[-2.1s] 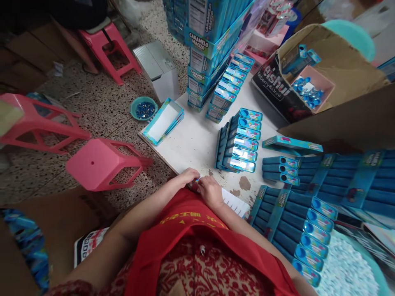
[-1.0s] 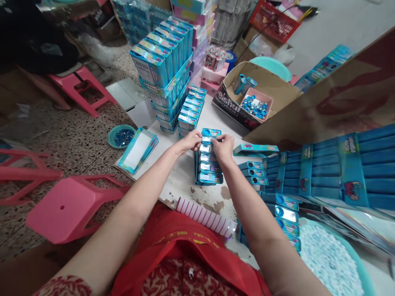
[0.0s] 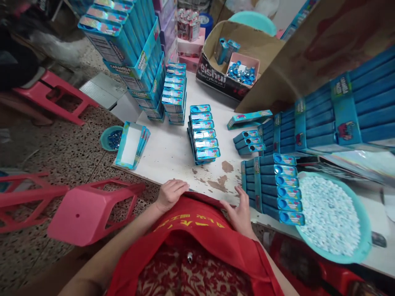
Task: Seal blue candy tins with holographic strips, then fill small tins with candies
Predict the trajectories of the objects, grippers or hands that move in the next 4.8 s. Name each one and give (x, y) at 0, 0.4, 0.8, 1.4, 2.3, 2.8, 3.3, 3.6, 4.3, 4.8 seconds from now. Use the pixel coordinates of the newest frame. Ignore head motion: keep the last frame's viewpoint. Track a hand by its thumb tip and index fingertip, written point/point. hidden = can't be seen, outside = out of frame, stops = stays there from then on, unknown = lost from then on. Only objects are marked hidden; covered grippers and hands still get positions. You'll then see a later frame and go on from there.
holographic sticker sheet: (205, 198) (186, 205) (178, 202) (180, 198) (174, 205) (190, 195) (195, 181) (195, 182) (200, 185) (198, 180)
left hand: (185, 190)/(190, 189) (160, 216)/(169, 211) (145, 229)/(147, 202) (150, 207)/(149, 189) (155, 200)/(155, 206) (170, 180)/(170, 181) (174, 202)/(175, 201) (173, 195)/(174, 196) (213, 179)/(215, 176) (224, 176)/(221, 179)
right hand: (222, 199)/(231, 188) (203, 205)/(203, 205) (200, 201)/(205, 189) (206, 200)/(208, 191) (175, 199)/(178, 201) (202, 191)/(205, 188) (211, 176)/(216, 179) (209, 178)/(213, 180) (215, 177)/(217, 179) (234, 175)/(230, 172)

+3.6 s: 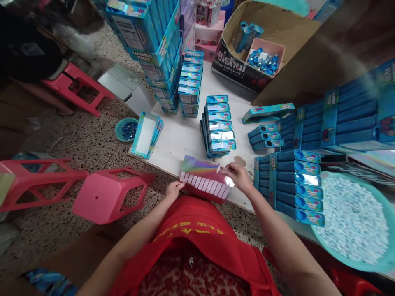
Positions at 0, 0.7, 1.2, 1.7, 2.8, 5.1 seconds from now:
holographic sticker sheet: (206, 173) (211, 177) (209, 172) (209, 173) (213, 167) (213, 167)
tray of blue candy tins: (219, 125) (219, 125) (219, 125) (219, 125) (219, 125) (189, 52)
holographic strip: hidden hidden hidden (238, 170) (215, 114) hidden
left hand: (184, 185)/(184, 185) (226, 171)/(228, 168) (236, 169)/(234, 172) (234, 168)/(233, 171) (207, 113)/(209, 113) (175, 54)/(179, 53)
right hand: (221, 170)/(226, 172) (228, 169)/(229, 172) (248, 169)/(244, 166) (237, 181)/(235, 174) (221, 110)/(220, 115) unknown

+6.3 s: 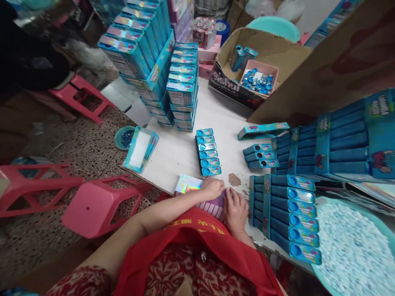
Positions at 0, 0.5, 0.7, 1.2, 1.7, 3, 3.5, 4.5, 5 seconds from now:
holographic strip: hidden (226, 197) (226, 199) (215, 179) (210, 170) stops
holographic strip: hidden hidden hidden hidden hidden (219, 195) (221, 188) (210, 161) (210, 161)
left hand: (223, 186)/(221, 189) (220, 184)/(221, 187) (227, 192)/(232, 189) (208, 183)/(210, 183) (203, 173)/(202, 170) (217, 186)/(215, 190) (218, 191)/(216, 196) (201, 183)/(199, 183) (209, 195)/(209, 193)
right hand: (227, 197)/(226, 189) (227, 199)/(226, 201) (230, 201)/(230, 205) (221, 178)/(220, 180) (214, 168)/(220, 168) (222, 200)/(220, 196) (224, 185)/(227, 189) (221, 180)/(222, 180) (214, 201)/(220, 198)

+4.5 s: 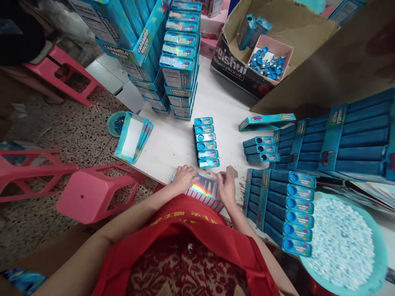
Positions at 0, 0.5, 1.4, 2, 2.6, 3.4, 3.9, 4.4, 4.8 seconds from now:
holographic strip: hidden hidden (216, 182) (214, 179) (206, 146) stops
left hand: (198, 176)/(195, 175) (206, 187)/(205, 185) (209, 176)/(209, 180) (208, 181)/(207, 187) (198, 150)/(196, 148) (202, 154)/(202, 146) (202, 181)/(202, 178) (205, 176)/(202, 181) (205, 176)/(206, 178)
right hand: (218, 173)/(219, 172) (210, 194)/(216, 190) (212, 189)/(210, 186) (215, 177)/(218, 180) (208, 142)/(215, 141) (204, 153)/(207, 144) (208, 189)/(215, 189) (206, 188)/(206, 178) (211, 189)/(211, 193)

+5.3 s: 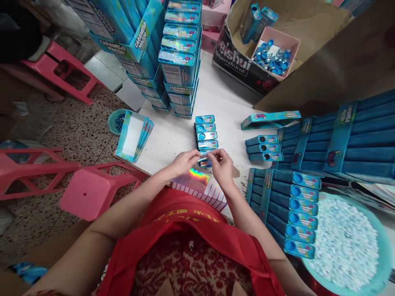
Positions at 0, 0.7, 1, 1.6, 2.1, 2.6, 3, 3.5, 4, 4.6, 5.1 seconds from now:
holographic strip: (206, 155) (206, 136) stops
holographic strip: hidden hidden hidden hidden (208, 178) (207, 174) (202, 130) (203, 129) stops
left hand: (199, 158)/(200, 160) (198, 137)/(197, 135) (194, 152)/(192, 154) (201, 174)/(199, 178) (201, 171)/(199, 175) (204, 176)/(204, 179) (193, 131)/(195, 129) (193, 134)/(195, 132) (193, 148)/(193, 151) (197, 170)/(195, 174) (196, 169)/(196, 172)
right hand: (210, 153)/(210, 155) (209, 134)/(214, 133) (226, 142)/(227, 140) (208, 181)/(207, 175) (205, 185)/(205, 185) (208, 173)/(210, 175) (205, 129)/(206, 130) (209, 125)/(215, 124) (210, 125)/(215, 128) (201, 179)/(199, 173) (201, 183)/(203, 187)

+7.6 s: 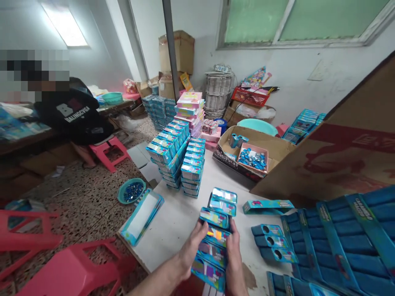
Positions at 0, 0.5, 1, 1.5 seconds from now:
tray of blue candy tins: (212, 247) (191, 148) (195, 145) (196, 142)
left hand: (207, 221)/(211, 214) (189, 141)/(191, 139) (190, 136)/(192, 135) (186, 134)/(187, 134)

